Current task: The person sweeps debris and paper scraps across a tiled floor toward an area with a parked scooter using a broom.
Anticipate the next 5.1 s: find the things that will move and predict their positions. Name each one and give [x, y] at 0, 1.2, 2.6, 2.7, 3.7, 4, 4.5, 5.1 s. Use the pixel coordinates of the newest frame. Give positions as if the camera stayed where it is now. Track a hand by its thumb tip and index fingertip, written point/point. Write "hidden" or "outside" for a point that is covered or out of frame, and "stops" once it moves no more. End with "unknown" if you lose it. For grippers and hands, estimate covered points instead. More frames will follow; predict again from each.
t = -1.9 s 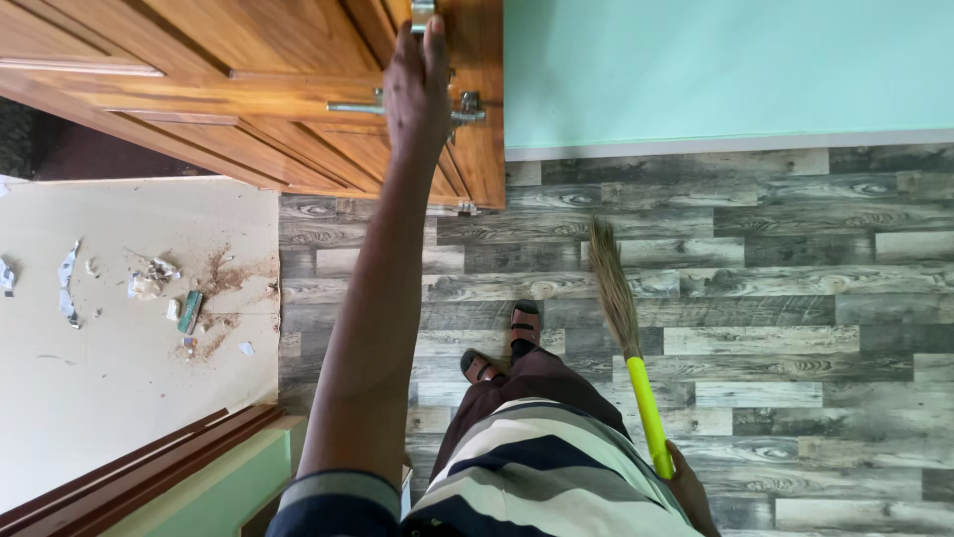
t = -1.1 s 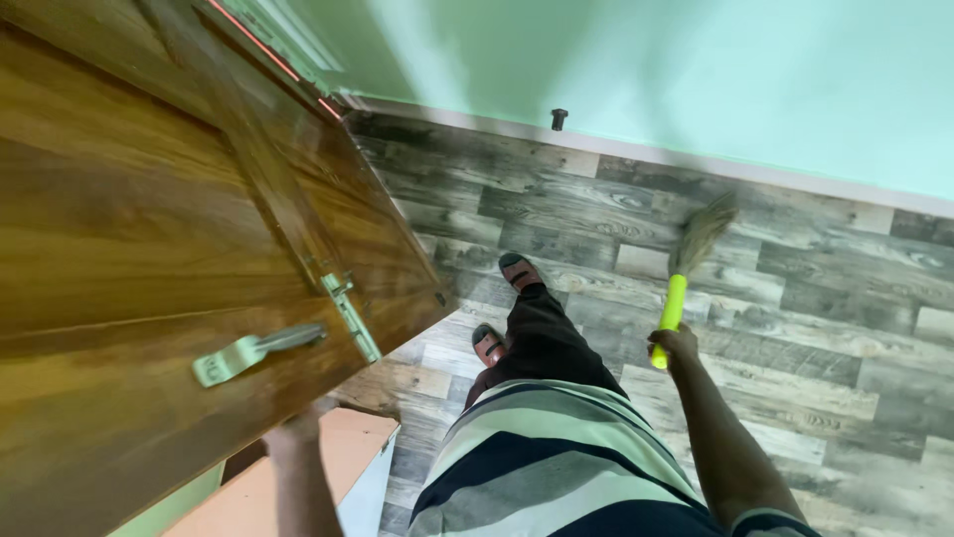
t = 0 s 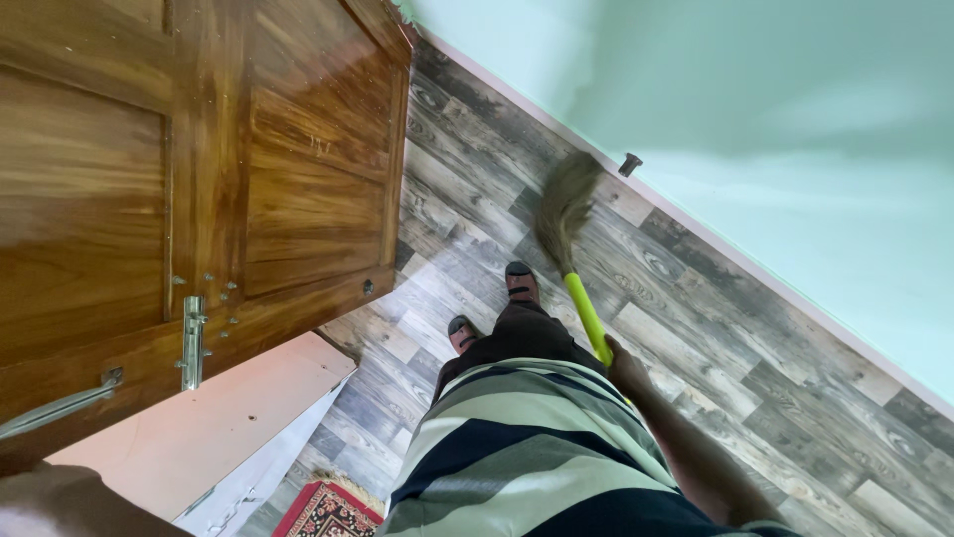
grass broom with neon yellow handle: [571, 276] [547, 209] [468, 172] [484, 164] [516, 254] [470, 291] [551, 344] [548, 338]
wooden panelled door: [201, 179] [210, 164] [202, 175] [202, 179] [188, 234] [173, 244] [139, 304] [220, 316]
left hand: [16, 461]/outside outside outside outside outside outside outside/[2, 452] [149, 478]/[149, 469]
right hand: [605, 361]/[605, 327] [585, 293]/[585, 255] [551, 234]/[533, 196] [569, 242]/[554, 202] [536, 329]/[544, 293] [519, 379]/[524, 339] [533, 413]/[557, 387] [574, 457]/[589, 411]

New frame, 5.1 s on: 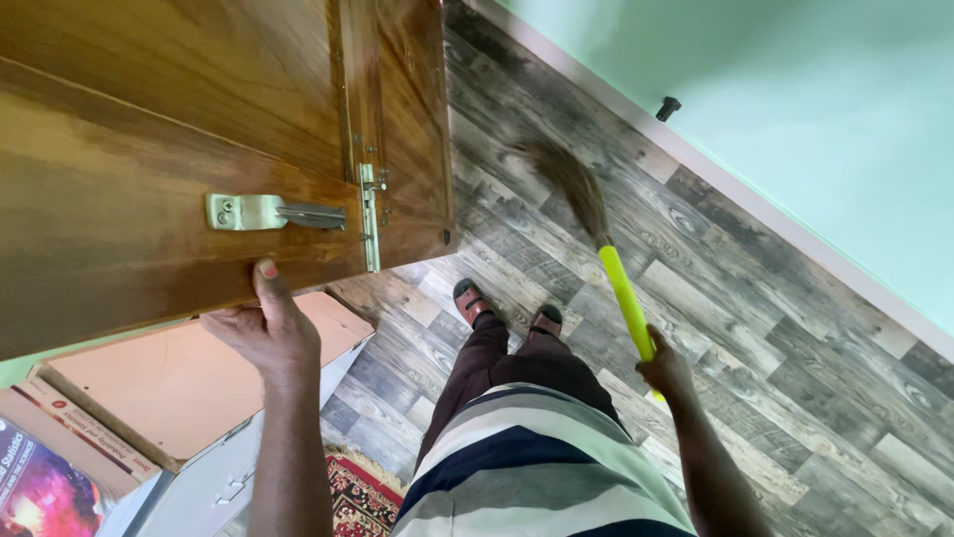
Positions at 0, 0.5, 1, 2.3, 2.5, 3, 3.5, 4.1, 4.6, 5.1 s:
grass broom with neon yellow handle: [607, 249] [712, 334] [693, 366] [652, 370] [658, 372] [736, 407] [587, 302] [570, 308] [387, 225] [313, 147]
wooden panelled door: [328, 119] [469, 93] [703, 94] outside outside outside stops
left hand: [264, 264]/[254, 269] [530, 242]/[471, 213] [743, 168]/[703, 81] [847, 18]/outside [789, 64]/outside [460, 373]/[445, 345] [412, 437]/[396, 430] [365, 427]/[361, 422] [329, 415]/[334, 409] [319, 399]/[323, 395]
right hand: [638, 368]/[651, 322] [683, 428]/[713, 400] [665, 461]/[691, 431] [610, 465]/[644, 443] [632, 472]/[661, 450] [694, 485]/[707, 477] [618, 385]/[625, 355] [569, 392]/[584, 367] [396, 306]/[409, 276] [353, 219]/[377, 190]

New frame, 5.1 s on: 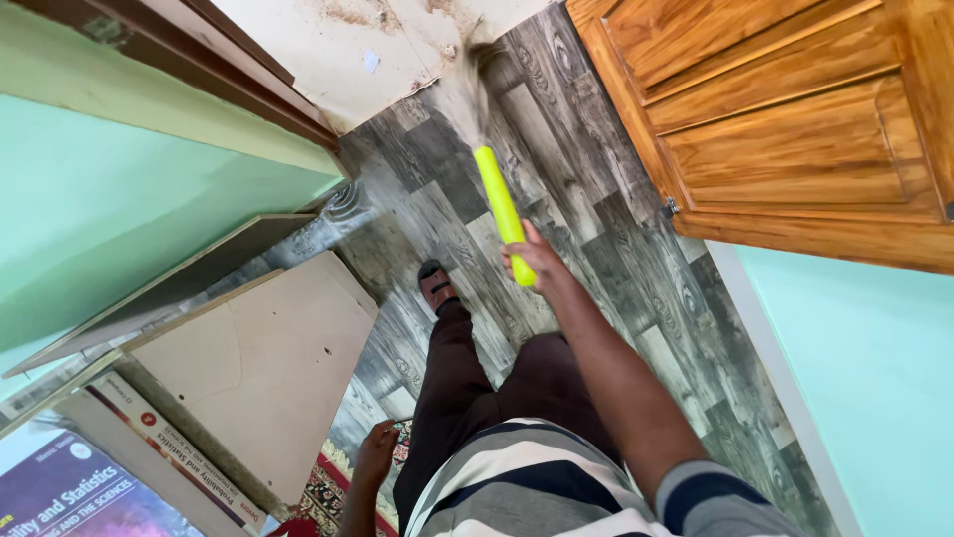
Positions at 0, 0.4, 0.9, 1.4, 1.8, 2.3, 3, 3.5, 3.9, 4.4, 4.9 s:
grass broom with neon yellow handle: [483, 149] [635, 235] [572, 102] [625, 78] [513, 98] [516, 135] [576, 15] [473, 87] outside outside outside
left hand: [400, 425]/[395, 416] [431, 401]/[424, 392] [508, 361]/[496, 354] [547, 381]/[534, 376] [554, 369]/[540, 364] [561, 364]/[551, 359] [551, 343]/[539, 338] [510, 301]/[499, 299] [491, 270]/[483, 269] [458, 252]/[451, 251] [500, 204]/[492, 207]
right hand: [507, 251]/[527, 220] [626, 320]/[638, 299] [580, 188]/[581, 159] [646, 200]/[646, 169] [546, 182]/[540, 158] [643, 209]/[607, 164] [670, 121]/[652, 69] [558, 128]/[540, 102] [557, 43]/[520, 2] outside outside

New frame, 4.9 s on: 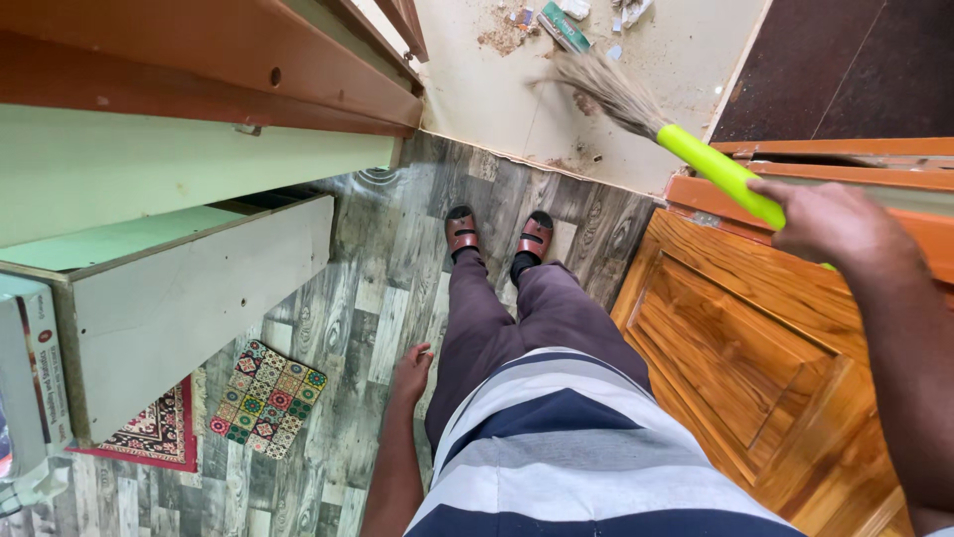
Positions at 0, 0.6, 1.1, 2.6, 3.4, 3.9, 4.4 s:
grass broom with neon yellow handle: [663, 136] [658, 172] [801, 97] [667, 195] [632, 207] [630, 190] [600, 151]
left hand: [431, 350]/[428, 340] [453, 345]/[447, 336] [458, 335]/[453, 326] [384, 211]/[385, 207] [384, 190]/[384, 185] [376, 183]/[377, 175] [385, 188]/[385, 181]
right hand: [790, 234]/[752, 186] [740, 197]/[713, 188] [891, 145]/[869, 126] [622, 345]/[671, 310] [557, 316]/[595, 305] [563, 287]/[597, 280] [544, 229]/[572, 216]

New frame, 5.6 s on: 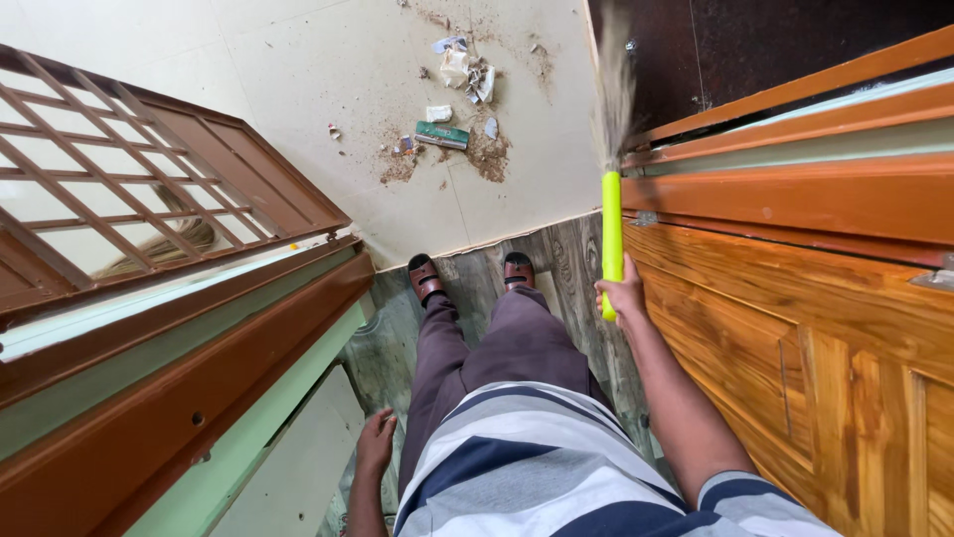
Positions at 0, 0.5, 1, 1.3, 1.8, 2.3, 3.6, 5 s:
grass broom with neon yellow handle: [611, 173] [594, 123] [587, 128] [593, 162] [531, 197] [536, 151] [498, 181] outside
left hand: [397, 412]/[393, 402] [421, 401]/[414, 391] [429, 409]/[422, 400] [430, 416]/[426, 407] [390, 392]/[387, 383] [375, 391]/[373, 382] [358, 366]/[359, 358] [472, 292]/[464, 290]
right hand: [597, 285]/[613, 254] [599, 224]/[612, 190] [602, 218]/[609, 182] [611, 294]/[631, 252] [529, 268]/[538, 249] [542, 271]/[562, 236] [492, 285]/[511, 257] [507, 64]/[515, 56]

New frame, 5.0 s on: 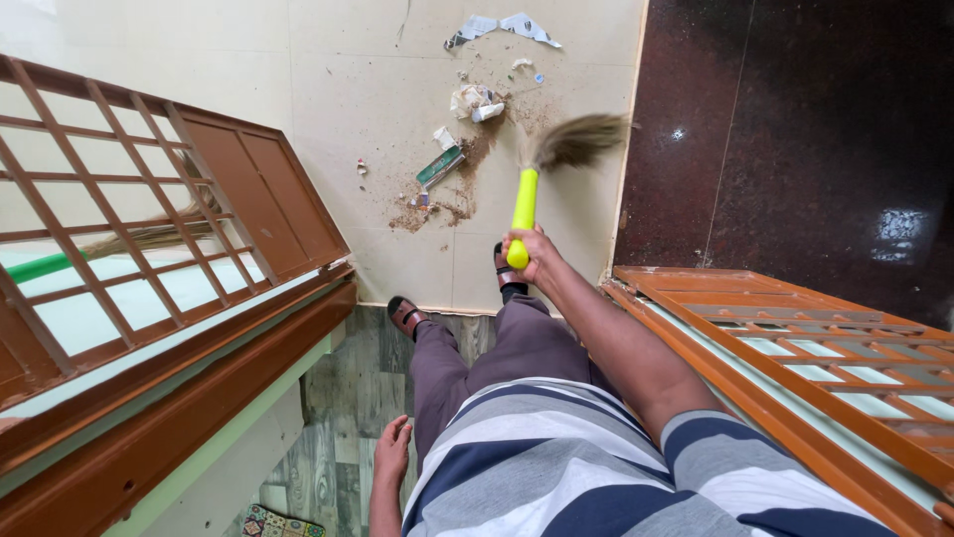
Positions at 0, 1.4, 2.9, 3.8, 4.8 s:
grass broom with neon yellow handle: [529, 172] [441, 340] [480, 285] [475, 234] [520, 113]
pile of brown dust and crumbs: [455, 186] [455, 186] [455, 186] [475, 140] [473, 89]
left hand: [410, 420]/[406, 410] [443, 474]/[439, 464] [441, 443]/[437, 434] [445, 431]/[441, 422] [427, 404]/[423, 395]
right hand: [508, 233]/[518, 225] [529, 358]/[505, 323] [573, 323]/[557, 289] [583, 306]/[567, 262] [601, 219]/[604, 172]

